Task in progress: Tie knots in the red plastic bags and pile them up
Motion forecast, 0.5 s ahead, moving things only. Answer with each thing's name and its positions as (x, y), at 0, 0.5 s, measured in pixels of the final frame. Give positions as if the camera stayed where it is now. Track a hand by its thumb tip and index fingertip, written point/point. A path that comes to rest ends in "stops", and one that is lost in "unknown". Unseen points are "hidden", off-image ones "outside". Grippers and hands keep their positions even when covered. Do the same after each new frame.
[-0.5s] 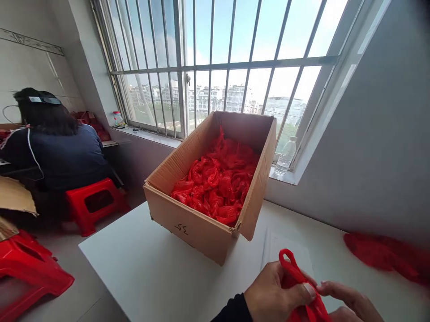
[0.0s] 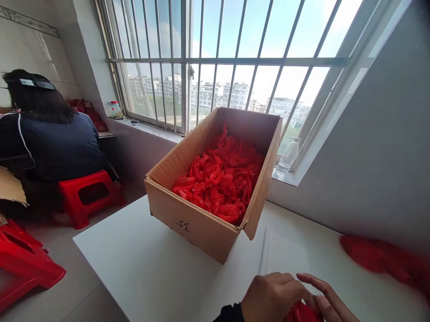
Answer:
red plastic bag with a small packet inside: (302, 314) outside
left hand: (314, 319)/(313, 316) (275, 312)/(290, 284)

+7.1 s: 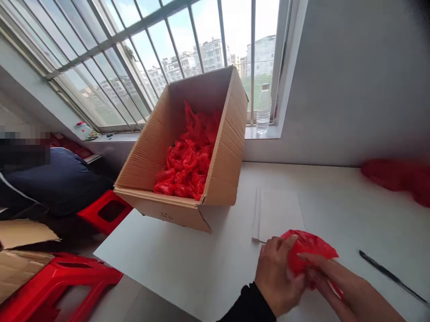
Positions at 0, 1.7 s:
red plastic bag with a small packet inside: (310, 255) (289, 269)
left hand: (302, 272)/(297, 243) (279, 271)/(277, 259)
right hand: (314, 279)/(299, 262) (315, 264)/(309, 253)

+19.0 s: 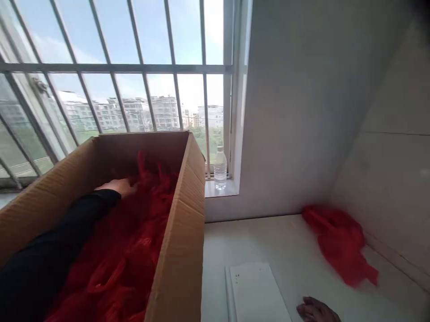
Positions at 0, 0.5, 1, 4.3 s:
red plastic bag with a small packet inside: (346, 254) (347, 242) (352, 296) outside

